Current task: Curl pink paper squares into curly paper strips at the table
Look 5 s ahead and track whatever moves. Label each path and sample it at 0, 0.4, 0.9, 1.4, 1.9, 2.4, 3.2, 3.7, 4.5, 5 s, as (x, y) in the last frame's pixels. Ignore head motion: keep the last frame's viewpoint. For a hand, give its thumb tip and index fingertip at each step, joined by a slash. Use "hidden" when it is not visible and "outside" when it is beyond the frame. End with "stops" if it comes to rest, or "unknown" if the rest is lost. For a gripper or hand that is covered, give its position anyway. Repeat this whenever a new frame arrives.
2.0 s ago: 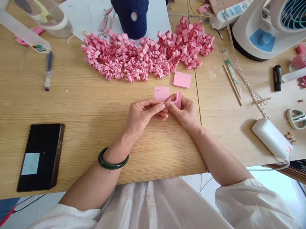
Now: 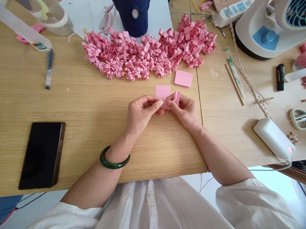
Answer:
partly curled pink paper square: (173, 101) (172, 103) (172, 103) (170, 103) (167, 104) (166, 102) (166, 102) (166, 103) (166, 105) (165, 106)

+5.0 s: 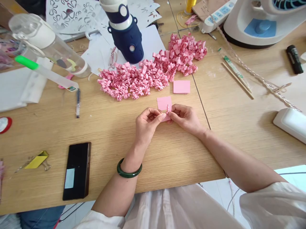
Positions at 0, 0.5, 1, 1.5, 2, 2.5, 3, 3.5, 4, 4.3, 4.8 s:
left hand: (166, 114)/(160, 116) (165, 113)/(159, 117) (154, 105)/(161, 109) (164, 113)/(166, 111) (162, 111)/(165, 110) (163, 112)/(164, 112) (164, 113)/(163, 114) (166, 115)/(164, 114) (167, 116)/(161, 117) (160, 108)/(162, 107) (165, 113)/(166, 110)

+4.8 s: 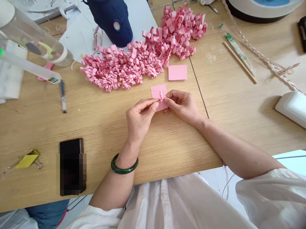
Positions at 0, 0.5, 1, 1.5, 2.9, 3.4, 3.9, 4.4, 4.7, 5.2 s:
partly curled pink paper square: (162, 104) (161, 105) (160, 106) (159, 106) (159, 108) (160, 105) (161, 101) (161, 100) (161, 99) (165, 98)
left hand: (159, 102)/(161, 100) (159, 105)/(159, 104) (162, 105)/(157, 106) (162, 106)/(156, 106) (166, 109)/(156, 105) (165, 106)/(158, 101) (157, 101)/(155, 103) (157, 100)/(156, 103) (156, 100)/(155, 101) (159, 102)/(157, 101)
right hand: (159, 98)/(165, 103) (161, 101)/(163, 105) (161, 104)/(160, 105) (162, 105)/(160, 106) (160, 105)/(160, 110) (159, 96)/(163, 102) (161, 95)/(164, 99) (162, 98)/(164, 100) (162, 97)/(164, 99) (159, 98)/(166, 101)

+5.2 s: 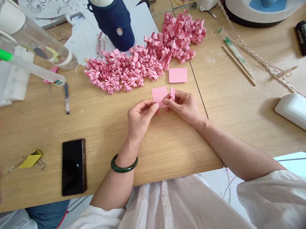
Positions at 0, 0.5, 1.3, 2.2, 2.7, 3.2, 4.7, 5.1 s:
partly curled pink paper square: (166, 100) (163, 107) (163, 108) stops
right hand: (160, 100)/(166, 103) (156, 107)/(160, 106) (159, 103)/(162, 106) (159, 105)/(161, 107) (157, 105)/(162, 107) (157, 104)/(162, 107) (157, 107)/(163, 109) (158, 106)/(164, 109)

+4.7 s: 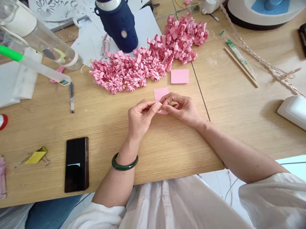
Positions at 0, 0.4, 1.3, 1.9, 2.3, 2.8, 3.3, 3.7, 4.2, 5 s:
left hand: (160, 103)/(161, 105) (161, 104)/(164, 105) (155, 101)/(157, 101) (158, 103)/(159, 104) (158, 103)/(158, 104) (159, 104)/(158, 104) (158, 101)/(155, 93) (162, 104)/(159, 104) (164, 104)/(161, 109) (164, 106)/(163, 108)
right hand: (159, 107)/(165, 110) (160, 106)/(166, 109) (161, 104)/(164, 87) (162, 106)/(163, 88) (163, 105)/(162, 88) (162, 106)/(161, 91) (162, 103)/(166, 105) (160, 104)/(164, 108) (162, 103)/(163, 105) (162, 105)/(164, 107)

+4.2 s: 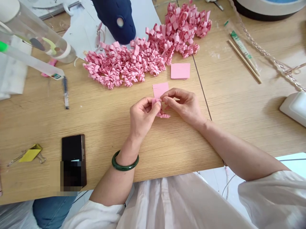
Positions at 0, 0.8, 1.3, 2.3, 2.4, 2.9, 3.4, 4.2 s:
left hand: (163, 100)/(160, 105) (163, 102)/(162, 104) (163, 102)/(162, 104) (160, 99)/(158, 104) (160, 100)/(159, 104) (165, 101)/(164, 103) (159, 98)/(159, 100) (160, 97)/(157, 98)
right hand: (161, 99)/(162, 101) (161, 100)/(163, 103) (163, 102)/(163, 104) (164, 101)/(158, 101) (162, 101)/(159, 102) (165, 100)/(163, 103) (167, 94)/(165, 91) (158, 101)/(162, 101)

